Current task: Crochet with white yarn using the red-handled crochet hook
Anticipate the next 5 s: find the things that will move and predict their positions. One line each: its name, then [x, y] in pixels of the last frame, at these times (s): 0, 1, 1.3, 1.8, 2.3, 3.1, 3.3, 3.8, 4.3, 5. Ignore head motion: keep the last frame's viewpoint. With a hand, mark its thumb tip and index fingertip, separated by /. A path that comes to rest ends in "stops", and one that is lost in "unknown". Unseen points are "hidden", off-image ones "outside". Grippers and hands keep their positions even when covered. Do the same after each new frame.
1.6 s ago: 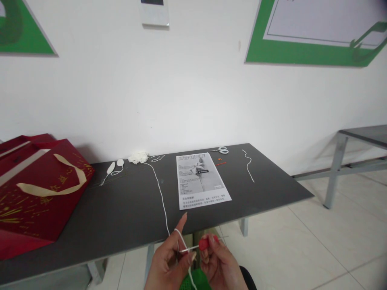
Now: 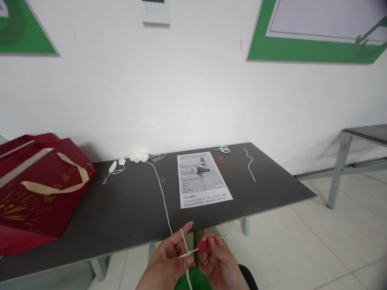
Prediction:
red-handled crochet hook: [206, 245] [207, 240] [210, 241] [206, 264] [217, 249] [215, 245] [207, 247] [208, 244] [207, 243] [198, 264]
white yarn being crocheted: [187, 256] [185, 251] [184, 246] [183, 252] [181, 256] [184, 263] [189, 258] [187, 255] [188, 255] [185, 253]
left hand: [194, 256]/[191, 224] [191, 247]/[182, 215] [189, 242]/[179, 217] [188, 254]/[190, 225] [188, 258]/[193, 230] [187, 260]/[195, 238] [194, 265]/[195, 225] [197, 257]/[193, 221] [196, 259]/[191, 219] [190, 257]/[191, 228]
right hand: [208, 236]/[204, 241] [208, 234]/[202, 234] [208, 238]/[201, 241] [204, 268]/[196, 258] [220, 245]/[212, 247] [219, 238]/[213, 242] [210, 239]/[203, 242] [211, 237]/[205, 241] [209, 237]/[203, 239] [197, 274]/[190, 261]

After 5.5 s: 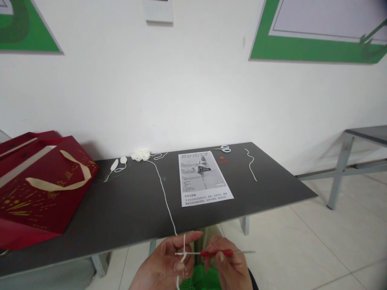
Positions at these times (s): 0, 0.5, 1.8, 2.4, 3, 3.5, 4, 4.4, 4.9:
red-handled crochet hook: [216, 253] [221, 248] [209, 241] [210, 240] [204, 266] [216, 250] [222, 248] [223, 248] [211, 241]
white yarn being crocheted: [184, 258] [181, 260] [189, 254] [188, 251] [185, 250] [182, 259] [180, 263] [181, 266] [195, 254]
left hand: [188, 264]/[196, 237] [185, 264]/[198, 240] [197, 261]/[193, 223] [193, 258]/[193, 227] [192, 255]/[191, 229] [190, 267]/[196, 242] [183, 263]/[197, 250] [181, 284]/[197, 255] [202, 265]/[196, 259]
right hand: [219, 254]/[210, 253] [225, 246]/[217, 250] [211, 235]/[205, 238] [211, 234]/[205, 236] [199, 270]/[196, 260] [218, 248]/[211, 248] [225, 245]/[217, 250] [226, 243]/[219, 248] [213, 236]/[206, 237]

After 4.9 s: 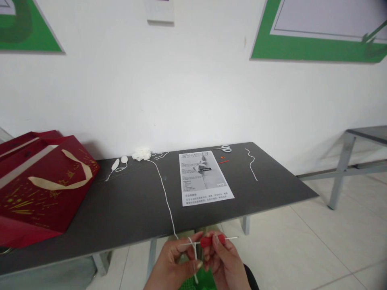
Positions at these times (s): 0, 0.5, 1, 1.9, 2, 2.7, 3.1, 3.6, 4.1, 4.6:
red-handled crochet hook: [212, 240] [210, 240] [210, 239] [200, 259] [202, 258] [224, 250] [227, 251] [228, 250] [211, 242] [211, 241]
white yarn being crocheted: [195, 253] [193, 252] [193, 252] [190, 242] [192, 246] [182, 259] [181, 266] [182, 270] [193, 256] [192, 255]
left hand: [203, 263]/[197, 258] [201, 263]/[197, 227] [202, 262]/[200, 236] [198, 248]/[191, 222] [199, 254]/[194, 226] [186, 270]/[199, 245] [182, 265]/[199, 254] [181, 285]/[198, 259] [201, 269]/[196, 268] [199, 264]/[197, 231]
right hand: [213, 235]/[207, 236] [214, 234]/[209, 235] [213, 233]/[207, 234] [194, 267]/[192, 255] [198, 267]/[194, 254] [228, 248]/[219, 249] [232, 251]/[222, 253] [232, 248]/[224, 251] [213, 235]/[206, 238] [214, 234]/[208, 236]

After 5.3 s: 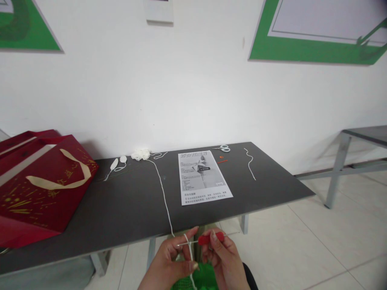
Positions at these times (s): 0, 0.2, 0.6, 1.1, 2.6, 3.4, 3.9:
red-handled crochet hook: [210, 238] [214, 240] [212, 258] hidden [229, 250] [214, 239] [210, 241]
white yarn being crocheted: [190, 253] [189, 249] [188, 245] [190, 256] [182, 270] [189, 260] [193, 255]
left hand: [199, 265]/[196, 248] [195, 257]/[190, 261] [190, 249]/[188, 237] [194, 272]/[197, 247] outside/[203, 265] unknown
right hand: [212, 233]/[206, 236] [214, 235]/[207, 239] [204, 255]/[198, 248] unknown

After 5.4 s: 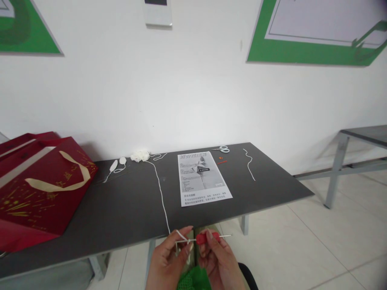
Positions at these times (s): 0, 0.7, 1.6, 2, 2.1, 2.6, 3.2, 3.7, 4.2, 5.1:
red-handled crochet hook: [207, 238] [207, 237] [215, 237] [221, 236] [222, 235] [225, 240] [221, 246] [222, 249] [222, 253] [229, 238]
white yarn being crocheted: [188, 245] [186, 248] [192, 265] [193, 266] [193, 266] [193, 268] [191, 257] [191, 230] [189, 238] [190, 253]
left hand: [193, 243]/[191, 231] [193, 249]/[189, 223] [204, 278]/[203, 238] [203, 278]/[203, 240] [203, 278]/[202, 241] [207, 278]/[204, 244] [200, 267]/[202, 234] [191, 229]/[184, 210] [190, 236]/[186, 246] [193, 255]/[195, 233]
right hand: [207, 231]/[203, 236] [208, 232]/[202, 235] [216, 229]/[213, 238] [223, 229]/[219, 238] [224, 229]/[220, 237] [226, 235]/[222, 242] [224, 244]/[215, 248] unknown

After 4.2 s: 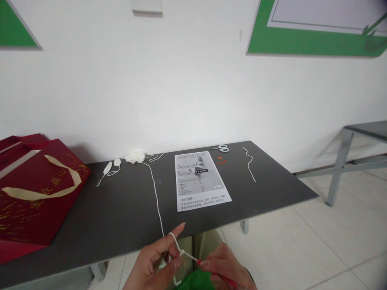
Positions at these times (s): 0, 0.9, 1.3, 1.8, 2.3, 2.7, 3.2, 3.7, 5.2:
red-handled crochet hook: [218, 274] [227, 257] [221, 251] [214, 248] [218, 255] [212, 273] [224, 263] [228, 261] [210, 252]
white yarn being crocheted: [181, 254] [181, 276] [183, 276] [191, 254] [189, 249] [190, 252] [187, 268] [181, 275] [188, 268]
left hand: [182, 252]/[178, 263] [184, 281]/[188, 248] [189, 272]/[190, 253] [193, 254]/[191, 233] [192, 247]/[186, 230] [191, 258]/[189, 232] [189, 279]/[195, 251] outside/[194, 260] [194, 283]/[195, 244]
right hand: [211, 281]/[201, 267] [229, 253]/[220, 260] [223, 241]/[216, 248] [213, 242]/[207, 245] [214, 250]/[206, 251] [208, 283]/[202, 267] [229, 265]/[217, 261] [234, 263]/[223, 262] [210, 244]/[203, 248]

